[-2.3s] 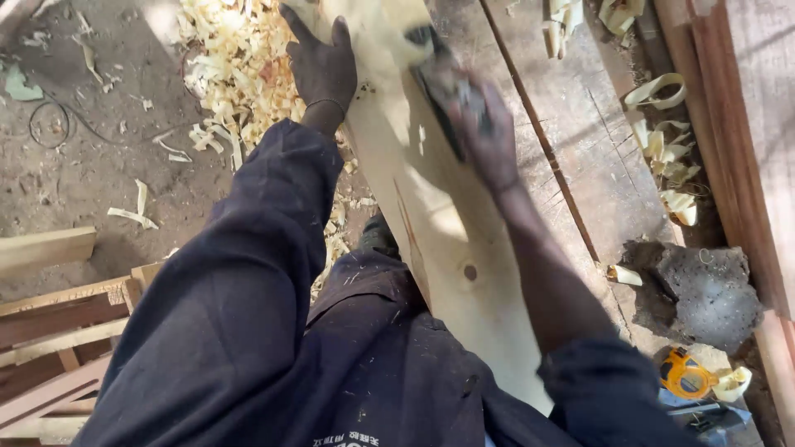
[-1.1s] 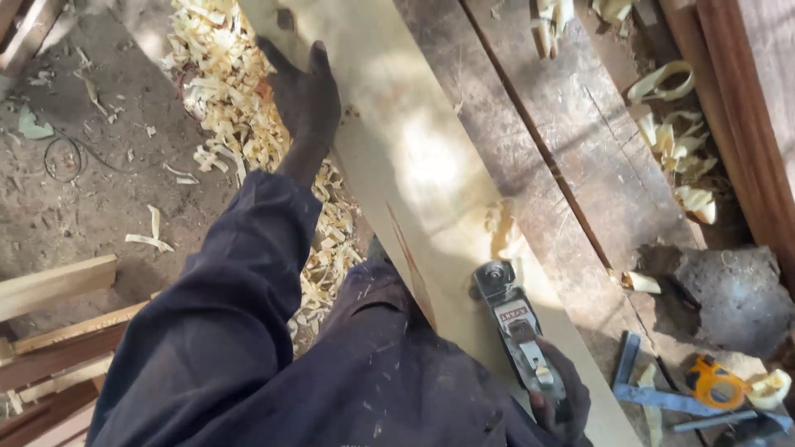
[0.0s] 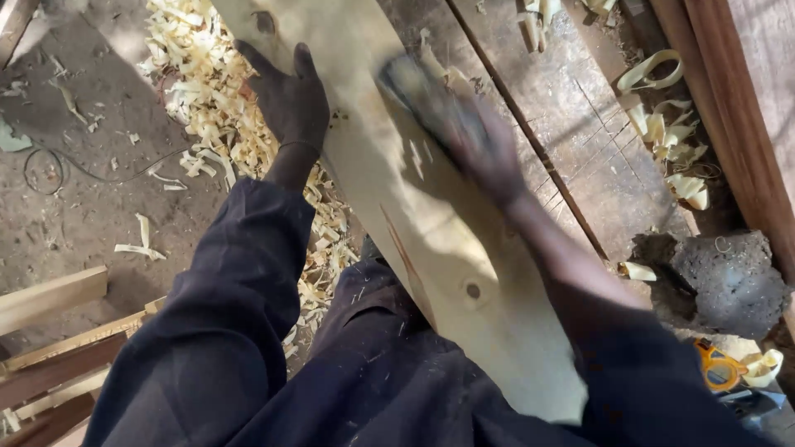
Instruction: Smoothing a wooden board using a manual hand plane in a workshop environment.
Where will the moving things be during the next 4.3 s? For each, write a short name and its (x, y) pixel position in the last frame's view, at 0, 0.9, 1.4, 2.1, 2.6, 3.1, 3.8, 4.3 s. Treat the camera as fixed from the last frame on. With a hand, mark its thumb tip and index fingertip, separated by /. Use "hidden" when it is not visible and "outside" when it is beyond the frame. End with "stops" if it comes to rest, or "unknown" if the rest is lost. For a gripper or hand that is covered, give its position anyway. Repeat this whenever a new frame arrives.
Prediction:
metal hand plane: (432, 109) (440, 95) (489, 295) outside (432, 258) outside (370, 92) (307, 23)
left hand: (297, 45)/(236, 42) (298, 46)/(237, 43) (285, 47)/(228, 44) (280, 50)/(224, 45) outside outside outside outside
right hand: (449, 123)/(453, 93) (460, 106)/(458, 73) (503, 334)/(510, 293) outside (436, 276)/(453, 253) outside (385, 114)/(396, 97) (325, 25)/(325, 14)

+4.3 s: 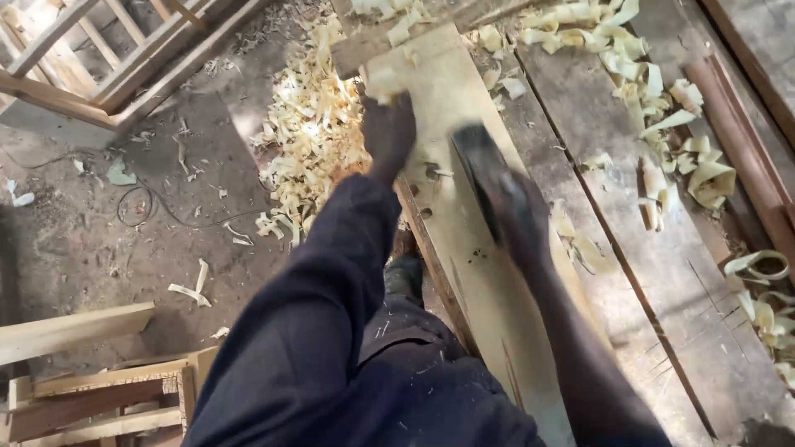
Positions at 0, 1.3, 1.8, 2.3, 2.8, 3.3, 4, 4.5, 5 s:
metal hand plane: (487, 180) (545, 269) (474, 103) (509, 161) (504, 203) (459, 84) (556, 289) (441, 53) (524, 226)
left hand: (397, 91)/(360, 91) (387, 62)/(353, 77) (388, 61)/(356, 74) (377, 55)/(351, 72) (375, 57)/(349, 73) (385, 59)/(354, 75) (378, 66)/(346, 77) (381, 56)/(353, 74) (378, 57)/(341, 71)
right hand: (508, 188)/(501, 174) (548, 292)/(568, 265) (480, 116)/(489, 94) (532, 187)/(539, 166) (519, 230)/(524, 205) (463, 104)/(476, 81) (566, 324)/(580, 291) (453, 55)/(456, 40) (545, 254)/(553, 229)

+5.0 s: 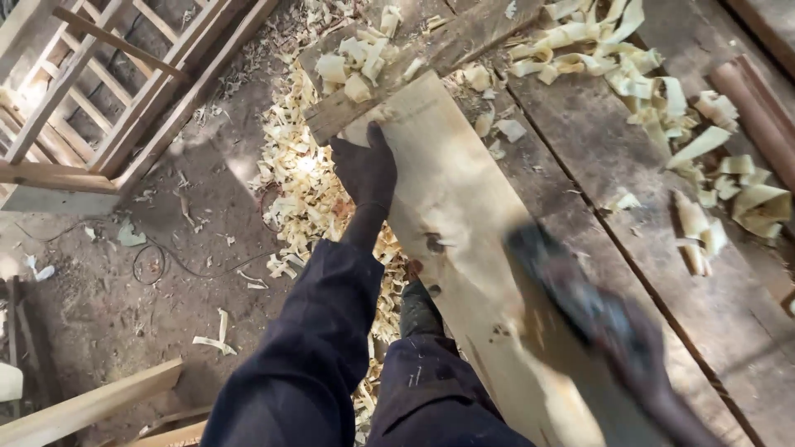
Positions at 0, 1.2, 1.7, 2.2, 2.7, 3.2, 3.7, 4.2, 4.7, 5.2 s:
metal hand plane: (562, 286) (393, 47) (543, 387) (384, 59) (564, 386) (403, 94) (569, 367) (396, 76) (544, 400) (361, 90)
left hand: (371, 122)/(334, 137) (368, 116)/(335, 130) (357, 126)/(328, 139) (363, 120)/(337, 132) (383, 121)/(333, 139) (377, 117)/(327, 135) (373, 125)/(324, 144) (370, 116)/(327, 136) (320, 143)/(345, 151) (341, 122)/(335, 143)
right hand: (591, 322)/(596, 286) (402, 44)/(401, 35) (562, 443)/(569, 391) (386, 59)/(390, 43) (575, 430)/(594, 366) (422, 93)/(419, 77) (590, 405)/(597, 359) (412, 72)/(411, 67) (570, 441)/(569, 398) (373, 86)/(370, 77)

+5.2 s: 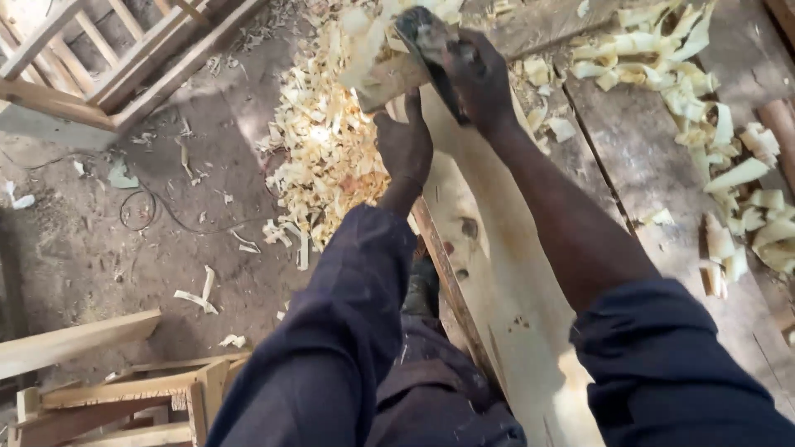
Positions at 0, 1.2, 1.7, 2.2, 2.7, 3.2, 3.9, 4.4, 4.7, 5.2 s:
metal hand plane: (435, 62) (495, 238) (487, 165) (533, 294) (480, 97) (485, 232) (468, 129) (518, 366) outside outside
left hand: (409, 92)/(388, 114) (412, 94)/(381, 115) (405, 100)/(385, 121) (392, 100)/(369, 110) (381, 98)/(382, 120) (369, 109)/(384, 121) (376, 114)/(387, 119) (500, 328)/(493, 290) outside outside
right hand: (450, 60)/(447, 51) (513, 259)/(520, 232) (503, 196)/(518, 170) (551, 329)/(558, 295) (504, 104)/(508, 117) (500, 261)/(508, 234) (459, 129)/(485, 136) (519, 411)/(538, 362) outside outside

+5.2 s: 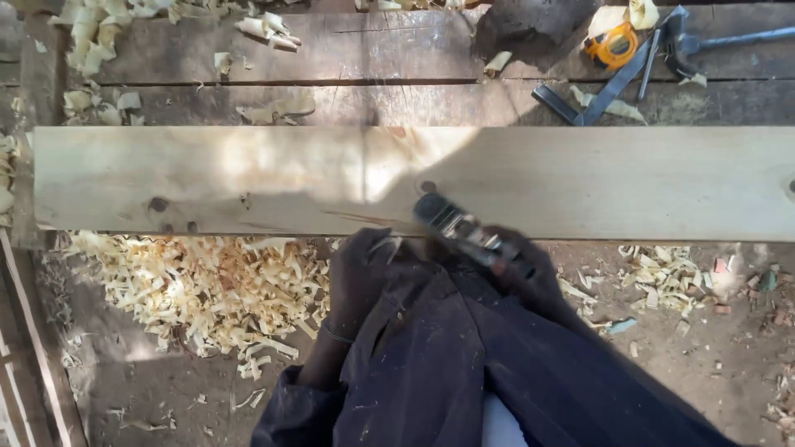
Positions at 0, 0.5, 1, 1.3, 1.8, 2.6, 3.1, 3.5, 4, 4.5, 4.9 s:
metal hand plane: (472, 238) (575, 20) outside (587, 36) (568, 153) (749, 179) (361, 135) (454, 149) (779, 149) (471, 137) (787, 145)
left hand: (389, 241)/(388, 229) (392, 319)/(367, 306) (519, 329)/(482, 322) (518, 358)/(481, 352) (566, 358)/(529, 351) (439, 215)/(430, 224) (435, 210)/(420, 226) (442, 210)/(433, 223) (444, 216)/(429, 230) (443, 213)/(429, 211) (434, 211)/(423, 232)
right hand: (493, 264)/(486, 226) (591, 20)/(592, 8) outside (595, 29)/(592, 10) (586, 141)/(572, 125) (792, 185)/(741, 161) (372, 128)/(356, 121) (460, 138)/(441, 130) outside/(773, 132) (487, 127)/(471, 117) outside/(775, 121)

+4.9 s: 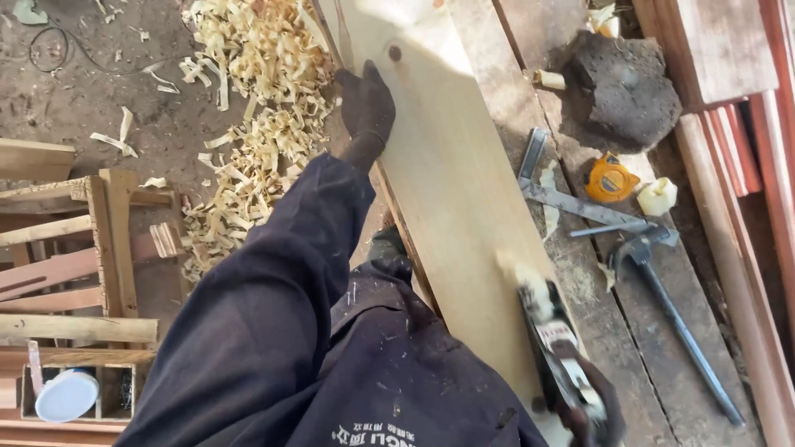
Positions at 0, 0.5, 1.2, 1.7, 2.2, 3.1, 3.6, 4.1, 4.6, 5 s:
metal hand plane: (559, 350) (444, 22) (492, 207) (427, 62) (475, 212) (513, 337) (421, 4) (525, 331) outside (517, 299)
left hand: (369, 69)/(347, 76) (370, 75)/(369, 72) (367, 67)/(355, 79) (369, 80)/(370, 81) (366, 67)/(353, 83) (354, 65)/(350, 78) (368, 83)/(359, 70) (351, 67)/(339, 81) (351, 67)/(343, 83) (348, 66)/(330, 73)
right hand: (564, 389)/(580, 336) (460, 14)/(461, 15) (516, 247)/(521, 222) (442, 63)/(437, 57) (492, 233)/(498, 217) (521, 375)/(533, 333) outside (538, 365)/(538, 327) outside (528, 344)/(543, 305)

